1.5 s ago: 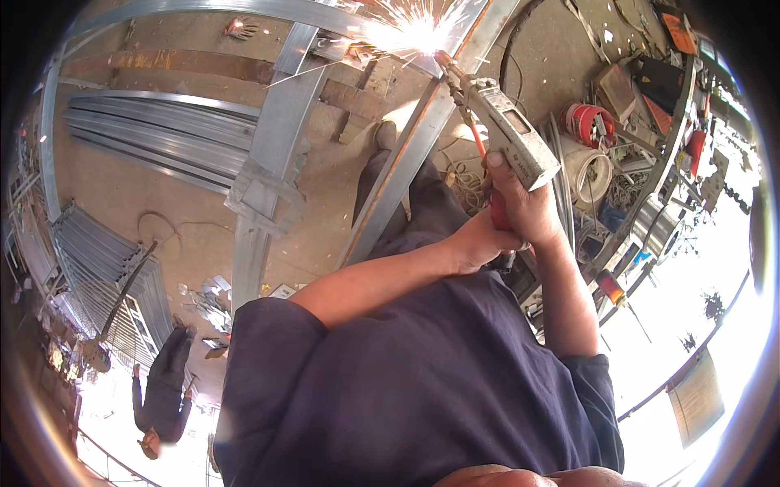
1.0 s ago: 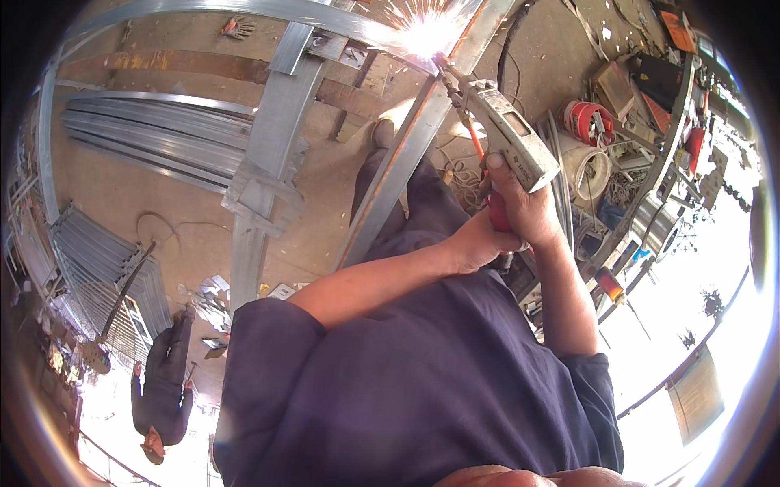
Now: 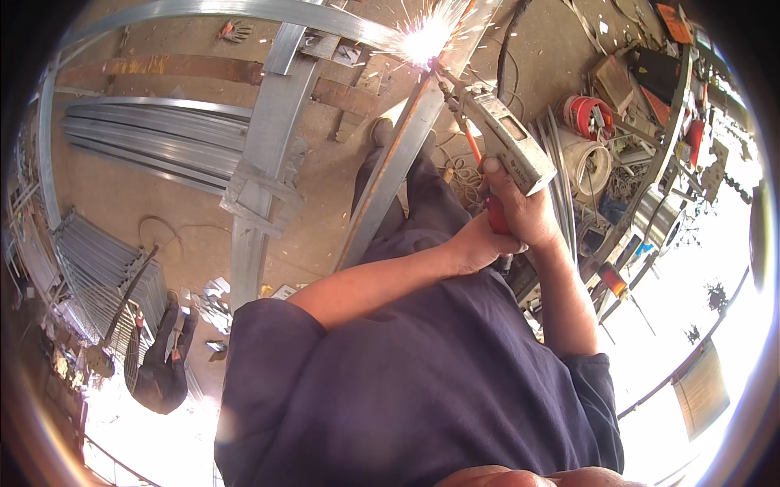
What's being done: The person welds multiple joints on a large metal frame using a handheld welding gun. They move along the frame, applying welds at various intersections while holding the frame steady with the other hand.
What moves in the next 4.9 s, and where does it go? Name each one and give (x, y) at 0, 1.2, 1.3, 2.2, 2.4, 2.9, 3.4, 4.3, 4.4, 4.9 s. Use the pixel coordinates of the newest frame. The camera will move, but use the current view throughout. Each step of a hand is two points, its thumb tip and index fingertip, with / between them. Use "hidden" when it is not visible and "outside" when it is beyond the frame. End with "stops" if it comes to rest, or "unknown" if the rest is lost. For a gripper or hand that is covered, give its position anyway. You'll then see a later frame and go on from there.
handheld welding gun with red-taped cable: (506, 141) (507, 150) (508, 151) (506, 158) (506, 157) (576, 152) (543, 71) outside outside (399, 7)
left hand: (518, 249)/(519, 235) (517, 256)/(519, 244) (517, 257)/(520, 246) (517, 259)/(519, 247) (517, 258)/(518, 246) (559, 245)/(558, 216) (309, 81)/(260, 73) (306, 75)/(278, 58) stops
right hand: (487, 160)/(484, 150) (487, 174)/(489, 147) (485, 174)/(489, 147) (488, 179)/(487, 163) (489, 180)/(489, 156) (563, 195)/(554, 155) (543, 102)/(530, 91) (418, 13)/(415, 11) (414, 15)/(411, 13) (400, 37)/outside

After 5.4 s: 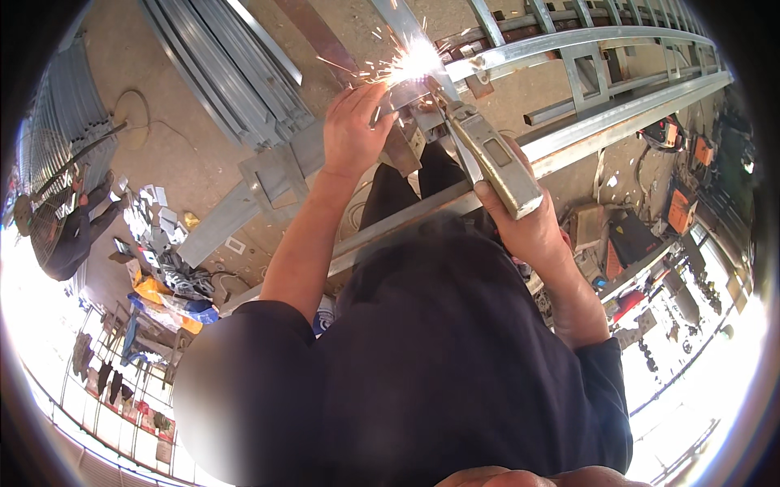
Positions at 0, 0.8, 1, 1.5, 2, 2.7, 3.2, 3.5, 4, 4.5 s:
handheld welding gun with red-taped cable: (495, 162) (501, 168) (503, 171) (506, 176) (506, 179) (507, 180) (508, 184) (509, 186) (596, 197) hidden
left hand: (391, 114)/(384, 87) (392, 114)/(384, 86) (392, 114)/(383, 85) (392, 113)/(387, 84) (393, 114)/(385, 84) (392, 115)/(386, 85) (391, 114)/(385, 84) (391, 114)/(386, 85) (402, 124)/(382, 82) (619, 296)/(626, 277)
right hand: (479, 188)/(496, 137) (481, 193)/(503, 142) (484, 197)/(504, 148) (485, 201)/(505, 153) (486, 205)/(506, 157) (487, 201)/(504, 164) (487, 207)/(509, 159) (489, 210)/(510, 162) (577, 243)/(566, 197) unknown

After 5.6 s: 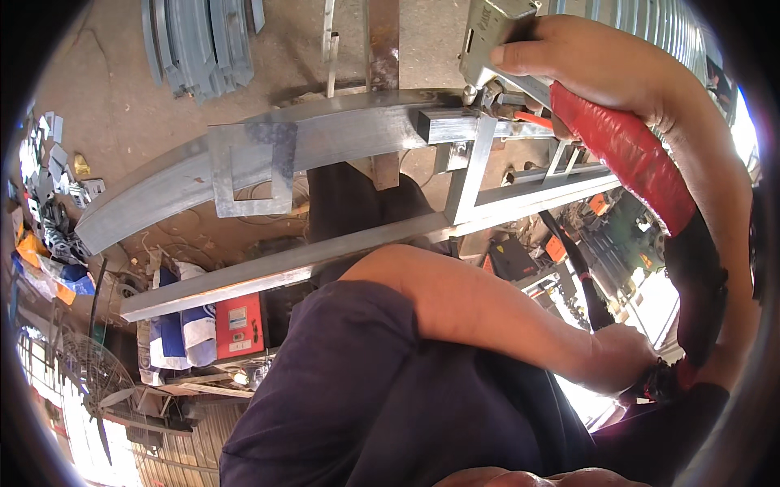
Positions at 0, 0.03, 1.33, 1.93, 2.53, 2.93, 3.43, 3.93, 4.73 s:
handheld welding gun with red-taped cable: (502, 49) (503, 48) (505, 52) (516, 56) (532, 72) (629, 158) (535, 201) (525, 187) (533, 204)
left hand: (630, 406)/(636, 386) (632, 408)/(637, 389) (620, 426)/(623, 406) (619, 427)/(622, 409) (609, 416)/(614, 402) (526, 364)/(531, 341) (500, 310)/(494, 290) (500, 283)/(491, 276) (521, 111)/(522, 98)
right hand: (497, 60)/(515, 64) (496, 60)/(515, 64) (503, 67)/(520, 70) (515, 76)/(530, 75) (532, 95)/(537, 93) (628, 189)/(604, 172) (549, 232)/(533, 216) (541, 210)/(518, 197) (535, 219)/(516, 195)

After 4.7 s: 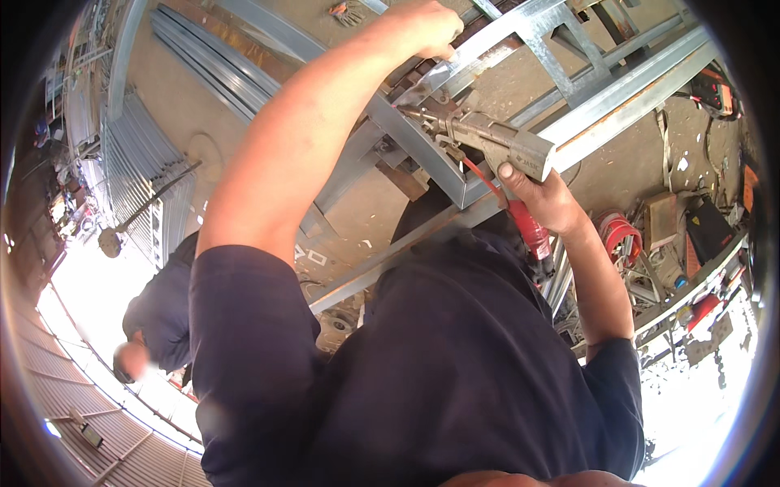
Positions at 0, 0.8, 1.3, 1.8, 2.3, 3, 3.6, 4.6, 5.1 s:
handheld welding gun with red-taped cable: (505, 145) (503, 143) (505, 144) (506, 146) (513, 152) (577, 176) hidden outside outside
left hand: (449, 56)/(447, 43) (451, 59)/(445, 46) (453, 56)/(447, 46) (429, 25)/(411, 27) (398, 201)/(392, 206) (418, 226)/(412, 223) (412, 220)/(406, 219) (395, 15)/(387, 29) (400, 17)/(391, 30)
right hand: (499, 164)/(485, 147) (498, 164)/(486, 146) (500, 164)/(488, 145) (505, 167)/(493, 153) (510, 167)/(499, 163) (568, 207)/(561, 186) unknown

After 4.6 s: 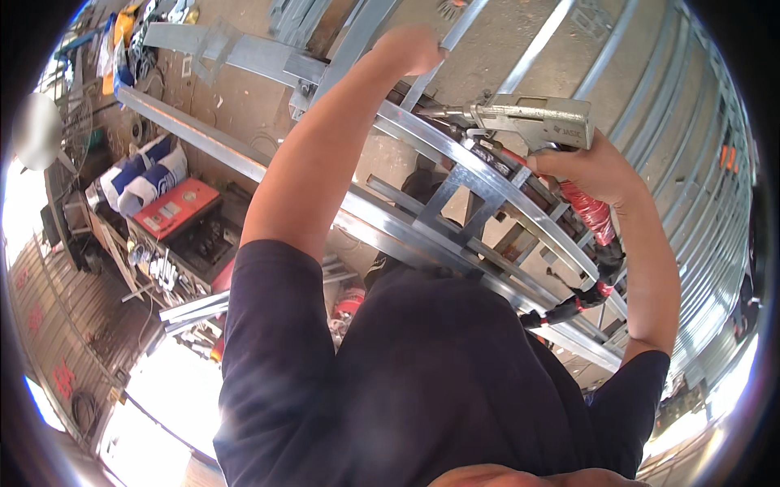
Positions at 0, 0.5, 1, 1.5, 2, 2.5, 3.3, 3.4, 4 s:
handheld welding gun with red-taped cable: (539, 123) (517, 106) (516, 110) (518, 110) (521, 111) (570, 146) (561, 160) (561, 160) (565, 165)
left hand: (444, 57)/(428, 51) (442, 62)/(427, 56) (441, 61)/(428, 58) (437, 59)/(425, 54) (434, 52)/(423, 47) (492, 63)/(478, 54) (501, 94)/(483, 84) stops
right hand: (535, 162)/(531, 141) (512, 135)/(511, 127) (510, 140)/(506, 126) (511, 141)/(505, 124) (515, 141)/(509, 129) (569, 178)/(561, 158) (559, 191)/(552, 169) (559, 191)/(551, 167) (562, 195)/(555, 173)

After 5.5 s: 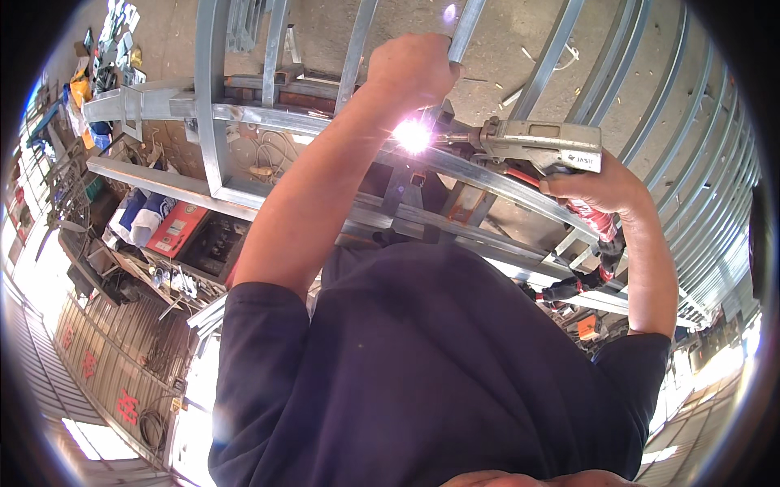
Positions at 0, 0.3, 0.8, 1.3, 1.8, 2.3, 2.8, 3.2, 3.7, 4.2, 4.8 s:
handheld welding gun with red-taped cable: (546, 145) (549, 146) (553, 150) (599, 175) (589, 179) (591, 180) (593, 183) (602, 193) (650, 253) (635, 215) (621, 208)
left hand: (456, 72)/(436, 60) (456, 73)/(436, 59) (456, 71)/(434, 54) (516, 77)/(493, 49) (513, 111)/(491, 95) (513, 110)/(492, 96) (513, 110)/(493, 97) (517, 110)/(498, 97) (515, 102)/(495, 84) (552, 103)/(541, 62) (558, 133)/(544, 102)
right hand: (544, 187)/(540, 154) (546, 188)/(540, 154) (549, 191)/(544, 155) (593, 217)/(589, 185) (590, 215)/(586, 188) (592, 217)/(586, 184) (594, 218)/(589, 189) (601, 231)/(600, 200) (641, 288)/(649, 260) (635, 247)/(631, 217) (623, 238)/(615, 216)

